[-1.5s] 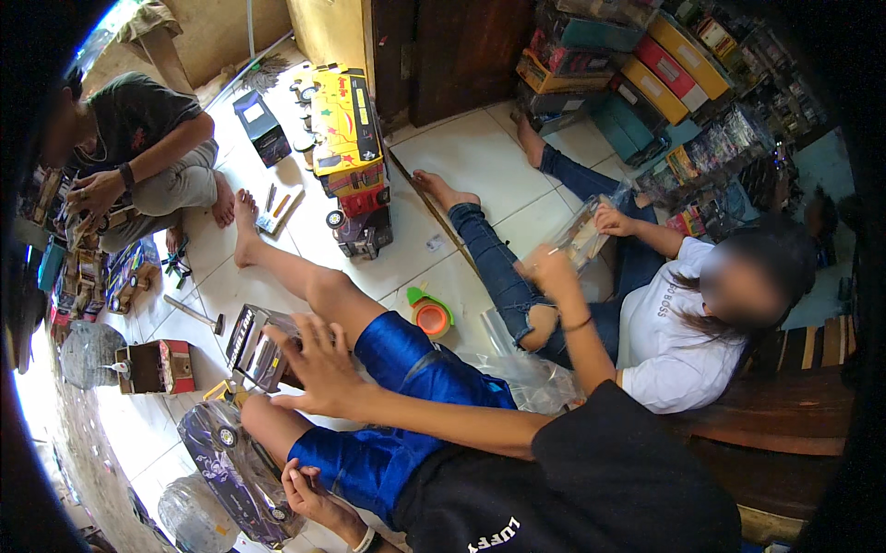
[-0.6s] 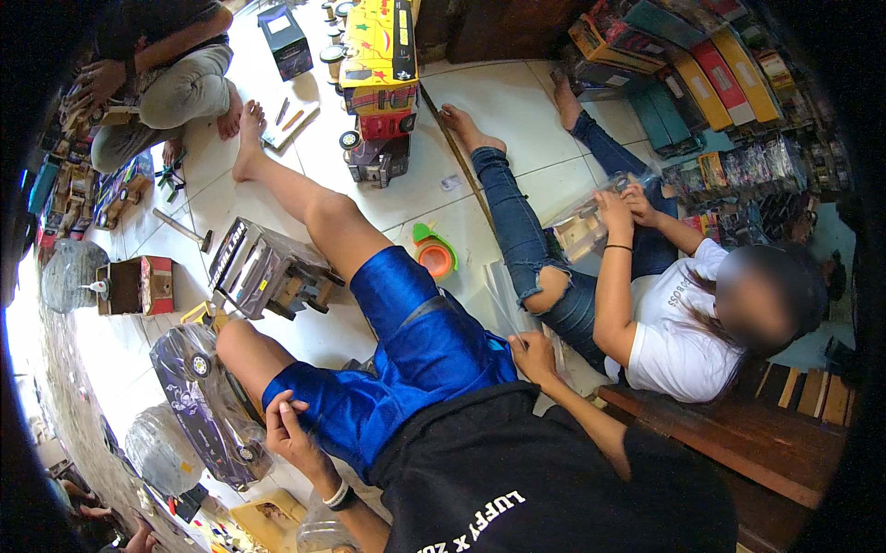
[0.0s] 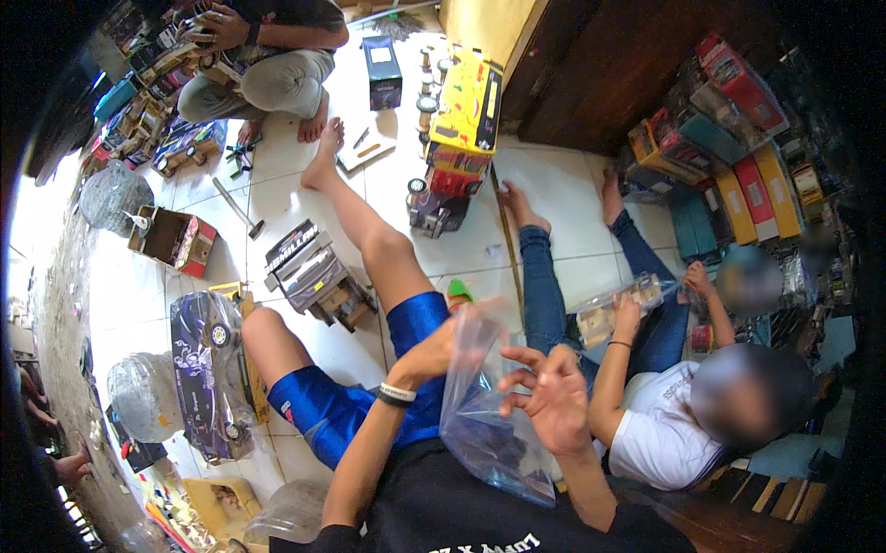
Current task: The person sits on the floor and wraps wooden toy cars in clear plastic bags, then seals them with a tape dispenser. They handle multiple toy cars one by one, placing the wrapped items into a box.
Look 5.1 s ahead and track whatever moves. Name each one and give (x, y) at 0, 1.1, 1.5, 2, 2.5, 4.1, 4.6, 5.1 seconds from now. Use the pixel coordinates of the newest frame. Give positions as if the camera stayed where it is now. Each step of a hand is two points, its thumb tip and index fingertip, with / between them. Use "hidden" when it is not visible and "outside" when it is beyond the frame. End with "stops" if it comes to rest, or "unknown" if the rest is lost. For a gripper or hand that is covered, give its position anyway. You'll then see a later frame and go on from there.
clear plastic bag: (487, 408) (531, 320) (531, 254) (482, 287) (442, 294) hidden hidden hidden
left hand: (493, 362)/(495, 308) (417, 321)/(405, 301) (293, 288)/(300, 291) (383, 307)/(369, 301) (397, 309)/(383, 307) unknown
right hand: (547, 388)/(536, 375) (651, 335)/(632, 335) (748, 264)/(736, 258) (430, 336)/(436, 317) (477, 279)/(483, 256) (296, 172)/(337, 122) (300, 166)/(336, 120) (309, 150)/(339, 113)

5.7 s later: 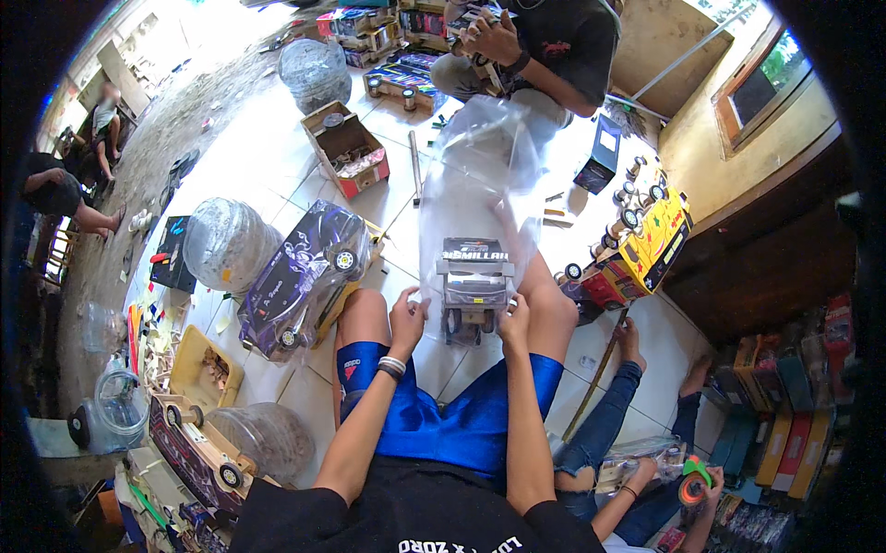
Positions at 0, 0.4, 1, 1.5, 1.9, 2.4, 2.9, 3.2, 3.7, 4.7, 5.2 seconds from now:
dark purple wooden toy truck: (475, 286) (475, 286) (470, 277) (471, 277) (446, 239) (508, 241) (530, 261) (530, 252) (535, 254) (455, 312) (460, 332)
clear plastic bag: (480, 207) (468, 257) (476, 269) (472, 267) (447, 231) (509, 222) (531, 240) (535, 236) (543, 254) (461, 361) (464, 373)
left hand: (427, 299)/(417, 287) (422, 311)/(414, 304) (482, 325)/(511, 302) (474, 315)/(494, 283) (414, 185)/(406, 157) (380, 220)/(382, 218) (384, 171)/(383, 178) (359, 176)/(360, 181) (371, 342)/(366, 337) (392, 254)/(421, 236) (432, 282)/(440, 268)
right hand: (494, 304)/(502, 293) (487, 331)/(489, 333) (475, 328)/(469, 330) (479, 345)/(469, 346) (527, 297)/(515, 300) (604, 112)/(619, 108) (715, 175)/(721, 162) (699, 163)/(697, 153) (606, 135)/(596, 113) (608, 479)/(603, 471) (509, 335)/(478, 303)

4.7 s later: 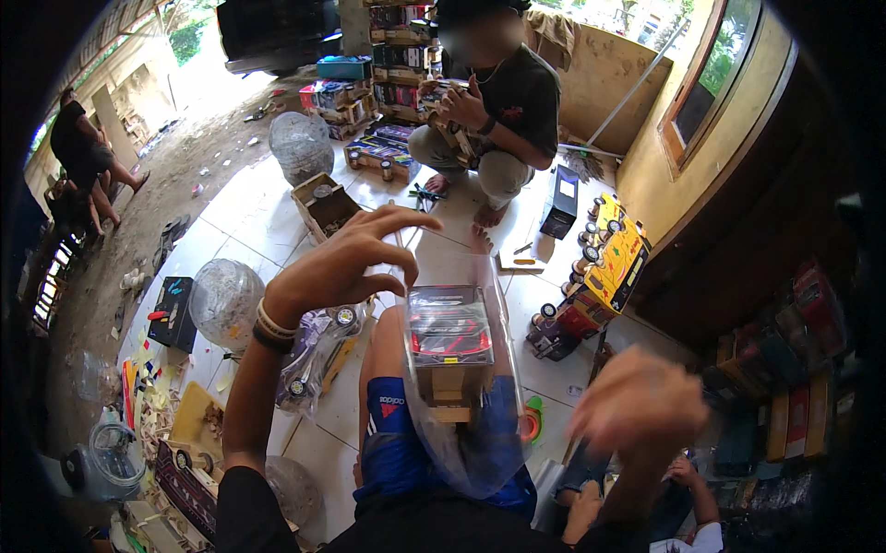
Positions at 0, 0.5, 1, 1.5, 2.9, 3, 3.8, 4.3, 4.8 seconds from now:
dark purple wooden toy truck: (448, 346) (453, 356) (460, 366) (463, 355) (471, 369) (472, 369) (469, 373) (440, 357) (460, 346)
clear plastic bag: (460, 376) (463, 385) (468, 390) (468, 385) (480, 399) (480, 399) (472, 405) (446, 392) (464, 356)
green and orange tape dispenser: (530, 420) (530, 420) (530, 420) (530, 420) (531, 318) (534, 319) (508, 274) (517, 305) (578, 323)
left hand: (396, 296)/(419, 279) (430, 316)/(435, 305) (466, 328)/(470, 316) (465, 321)/(458, 314) (483, 310)/(504, 301) (483, 309)/(504, 300) (466, 302)/(492, 273) (438, 310)/(447, 318) (442, 312)/(440, 329)
right hand: (589, 419)/(582, 411) (495, 350)/(467, 330) (494, 365)/(467, 339) (614, 370)/(598, 364) (549, 306)/(506, 297) (552, 307)/(510, 300) (519, 272)/(471, 254) (548, 302)/(513, 276) (604, 317)/(603, 304)

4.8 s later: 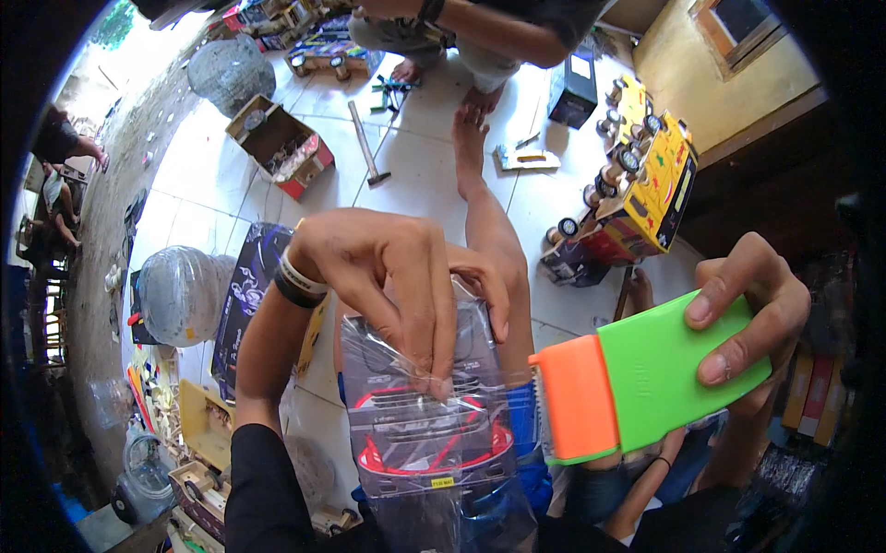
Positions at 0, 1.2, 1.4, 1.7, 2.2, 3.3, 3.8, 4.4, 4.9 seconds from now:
dark purple wooden toy truck: (429, 422) (427, 402) (440, 424) (419, 481) (428, 455) (417, 322) (445, 330) (446, 321) (431, 323)
clear plastic bag: (436, 442) (436, 429) (443, 443) (425, 481) (430, 455) (421, 302) (453, 313) (456, 304) (437, 308)
green and orange tape dispenser: (644, 380) (590, 348) (573, 354) (562, 348) hidden hidden hidden hidden hidden
left hand: (390, 366)/(394, 381) (509, 360)/(479, 340) (519, 399)/(504, 376) (448, 494)/(471, 434) outside (262, 331)/(273, 326) (270, 322)/(261, 288) (278, 317)/(258, 278) (283, 310)/(269, 274)
right hand: (694, 403)/(703, 387) (592, 344)/(599, 329) (565, 352)/(575, 344) (565, 351)/(579, 343) (483, 503)/(443, 495) (624, 164)/(597, 210) (630, 201)/(623, 232) (622, 203)/(652, 186) (458, 295)/(457, 289)

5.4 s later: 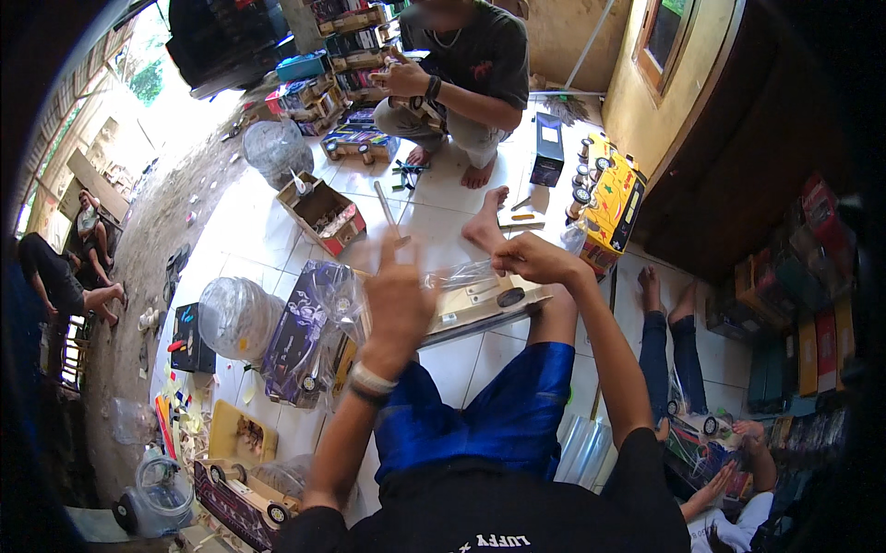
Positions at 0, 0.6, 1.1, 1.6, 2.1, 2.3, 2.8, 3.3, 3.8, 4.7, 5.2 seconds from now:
left hand: (429, 268)/(408, 247) (469, 269)/(450, 289) (472, 279)/(458, 273) (448, 277)/(445, 273) (456, 273)/(452, 247) (453, 275)/(449, 261) (458, 293)/(458, 289) (461, 283)/(457, 287) (468, 282)/(463, 289) (470, 290)/(467, 292) (465, 287)/(459, 287)
right hand: (496, 266)/(503, 271) (565, 228)/(577, 217) (472, 280)/(475, 282) (463, 274)/(459, 261) (469, 282)/(473, 282) (462, 279)/(469, 283) (465, 272)/(474, 278) (527, 264)/(525, 253) (558, 389)/(569, 393) (459, 235)/(463, 229) (466, 236)/(470, 230)

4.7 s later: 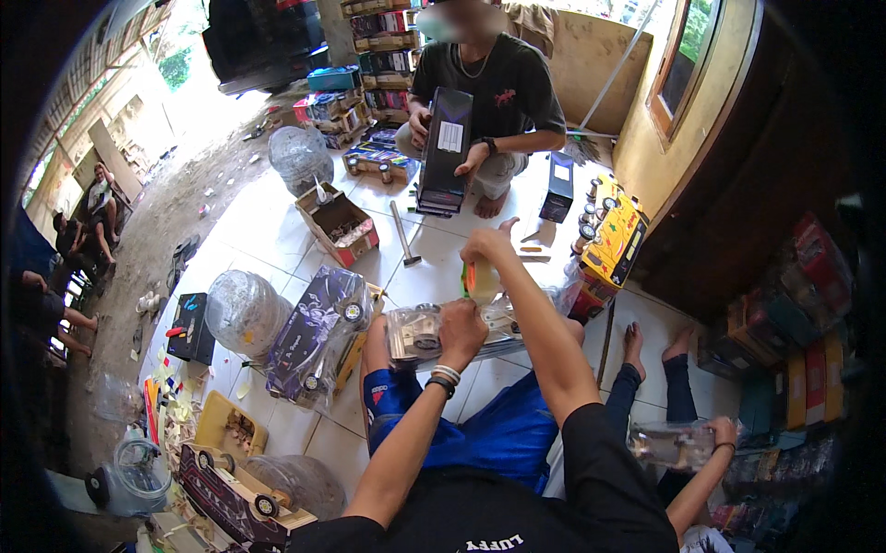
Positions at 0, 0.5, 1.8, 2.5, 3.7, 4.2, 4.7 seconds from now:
dark purple wooden toy truck: (464, 329) (465, 325) (472, 324) (471, 320) (533, 338) (478, 338) (459, 319)
clear plastic bag: (464, 326) (465, 322) (472, 321) (471, 318) (546, 347) (479, 365) (460, 324)
green and orange tape dispenser: (478, 279) (483, 277) (500, 369) (581, 377) hidden (546, 388) hidden
left hand: (476, 310)/(474, 313) (472, 308)/(466, 308) (479, 315)/(465, 294) (486, 346)/(480, 286) (536, 399)/(482, 335) (462, 443)/(429, 359) (484, 428)/(491, 421)
right hand: (471, 259)/(474, 253) (477, 260)/(481, 255) (495, 378)/(500, 358) (587, 398)/(596, 372) (571, 358)/(568, 343) (513, 311)/(498, 305) (499, 466)/(511, 390)

